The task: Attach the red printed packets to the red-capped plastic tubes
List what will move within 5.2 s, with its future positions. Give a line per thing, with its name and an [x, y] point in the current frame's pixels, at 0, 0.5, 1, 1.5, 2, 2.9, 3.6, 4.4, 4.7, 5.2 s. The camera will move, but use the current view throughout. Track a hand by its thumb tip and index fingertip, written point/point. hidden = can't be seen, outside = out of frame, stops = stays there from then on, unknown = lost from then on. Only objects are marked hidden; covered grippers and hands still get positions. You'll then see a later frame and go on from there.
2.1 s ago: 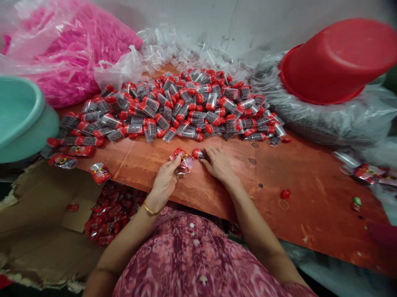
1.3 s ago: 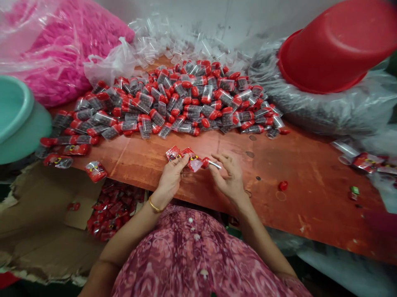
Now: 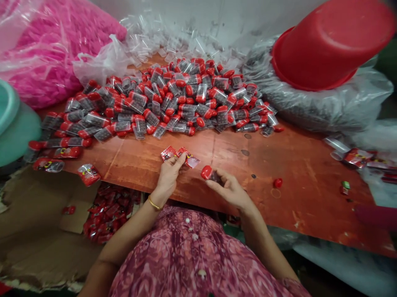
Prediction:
red-capped plastic tube: [212, 175] [208, 179] [206, 173] [203, 165] [201, 164] [204, 162] [199, 165] [70, 209] hidden hidden
red printed packet: [188, 158] [191, 164] [191, 163] [183, 157] [185, 154] [201, 147] [194, 156] [73, 208] hidden hidden
red-capped plastic tube: hidden hidden hidden hidden hidden hidden hidden [221, 122] [207, 147] [207, 151]
left hand: [189, 153]/[186, 159] [194, 161]/[191, 164] [194, 161]/[193, 162] [195, 159]/[191, 158] [200, 158]/[197, 158] [206, 159]/[206, 166] [203, 159]/[200, 165] [102, 194]/[104, 180] [166, 166]/[164, 156] [172, 161]/[173, 154]
right hand: [206, 180]/[203, 171] [203, 189]/[198, 176] [200, 180]/[196, 171] [197, 169]/[202, 167] [197, 166]/[200, 169] [207, 171]/[201, 176] [202, 176]/[198, 175] [215, 128]/[221, 118] [206, 151]/[210, 142] [177, 161]/[180, 159]

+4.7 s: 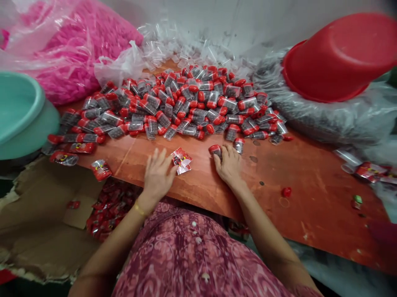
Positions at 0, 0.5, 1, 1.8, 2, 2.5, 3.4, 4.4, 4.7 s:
red-capped plastic tube: [216, 151] [216, 154] [216, 154] [216, 154] [216, 154] [216, 154] [216, 154] [217, 154] [230, 169]
red printed packet: hidden hidden [185, 152] [185, 144] [185, 144] [189, 142] [199, 153] [197, 158] [197, 159]
left hand: [176, 166]/[174, 157] [181, 162]/[182, 156] [180, 159]/[177, 150] [179, 157]/[173, 152] [177, 154]/[172, 149] [186, 143]/[181, 145] [185, 151]/[179, 144] [196, 151]/[193, 157] [197, 151]/[193, 159]
right hand: [215, 155]/[219, 146] [186, 163]/[189, 161] [183, 155]/[188, 149] [183, 164]/[184, 164] [193, 147]/[192, 145] [192, 146]/[190, 146] [204, 152]/[204, 163] [216, 157]/[220, 153] [226, 171]/[223, 174]

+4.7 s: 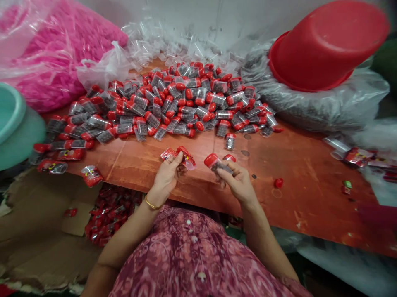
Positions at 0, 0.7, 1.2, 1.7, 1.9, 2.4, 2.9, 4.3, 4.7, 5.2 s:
red-capped plastic tube: [218, 165] [207, 181] [203, 178] [199, 173] [194, 169] [193, 167] [194, 162] [91, 176] stops
red printed packet: [186, 158] [192, 163] [190, 165] [187, 160] [184, 157] [191, 158] [189, 149] [89, 177] stops
red-capped plastic tube: [230, 159] [230, 159] [230, 159] [230, 159] [230, 159] [230, 159] [230, 159] [212, 162] stops
red printed packet: hidden hidden hidden hidden hidden hidden hidden [173, 160] [176, 159] [184, 152]
left hand: [185, 150]/[183, 158] [189, 156]/[189, 162] [187, 158]/[188, 162] [195, 163]/[190, 162] [189, 158]/[188, 159] [201, 165]/[196, 159] [197, 157]/[196, 155] [120, 192]/[119, 185] [174, 160]/[175, 157] [185, 158]/[181, 153]
right hand: [215, 168]/[213, 171] [210, 180]/[205, 183] [207, 178]/[203, 183] [200, 176]/[198, 178] [198, 172]/[198, 179] [208, 162]/[207, 155] [199, 173]/[199, 177] [209, 164]/[217, 155] [193, 167]/[194, 161] [192, 152]/[190, 161]

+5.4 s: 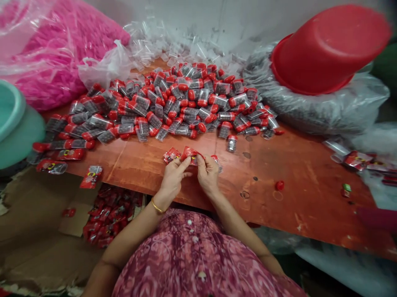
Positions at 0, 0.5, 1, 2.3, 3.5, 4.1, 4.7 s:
red-capped plastic tube: [216, 163] [216, 163] [216, 176] [210, 173] [192, 165] [147, 161] [105, 158]
red printed packet: [191, 156] [191, 155] [198, 159] [193, 159] [185, 159] [147, 159] [106, 159]
red-capped plastic tube: [231, 143] [231, 143] [231, 143] [231, 143] [231, 143] [226, 144] [221, 150]
left hand: [193, 157]/[193, 159] [194, 152]/[192, 155] [200, 156]/[197, 163] [203, 165]/[199, 164] [198, 160]/[194, 165] unknown
right hand: [199, 156]/[196, 165] [213, 168]/[220, 161] [218, 176]/[214, 175] [210, 171]/[208, 170] [196, 169]/[197, 168] [226, 149]/[229, 140] [202, 157]/[202, 152]

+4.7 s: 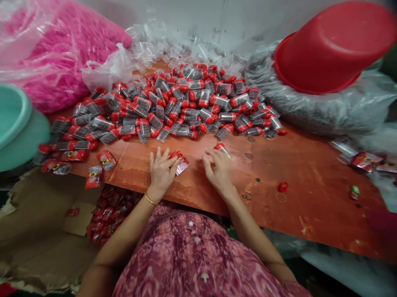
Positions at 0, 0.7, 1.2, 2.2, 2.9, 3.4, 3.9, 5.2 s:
red-capped plastic tube: [222, 150] [222, 150] [219, 156] [211, 171] [206, 167] [199, 165] [188, 163] [120, 157]
red printed packet: [179, 163] [190, 154] [190, 154] [190, 160] [191, 153] [190, 152] [183, 156] [121, 157]
left hand: [178, 161]/[179, 159] [193, 156]/[191, 158] [189, 151]/[188, 155] [191, 158]/[189, 161] [203, 163]/[198, 162] [198, 160]/[196, 165] [193, 160]/[193, 164] [178, 162]/[180, 157]
right hand: [203, 158]/[203, 153] [196, 158]/[192, 164] [218, 160]/[221, 155] [210, 177]/[209, 172] [204, 172]/[204, 167] [198, 168]/[196, 174] [193, 169]/[193, 168] [185, 165]/[187, 158]

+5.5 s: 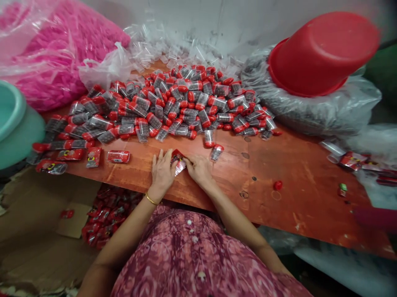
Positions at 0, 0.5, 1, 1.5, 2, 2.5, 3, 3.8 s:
red-capped plastic tube: [216, 153] [216, 153] [216, 153] [216, 153] [216, 153] [221, 153] [212, 175] [194, 163]
red printed packet: [179, 160] [185, 150] [183, 152] [195, 145] [188, 155] [189, 152] [194, 158] [180, 151]
left hand: [176, 161]/[173, 150] [181, 156]/[174, 144] [180, 158]/[179, 153] [184, 160]/[177, 145] [191, 154]/[187, 163] [189, 149]/[189, 155] [193, 153]/[192, 162] [195, 156]/[193, 155]
right hand: [184, 159]/[182, 160] [192, 153]/[186, 156] [194, 149]/[191, 148] [198, 148]/[196, 155] [193, 156]/[189, 160] [220, 157]/[222, 157] [212, 175]/[212, 176] [196, 164]/[196, 164]

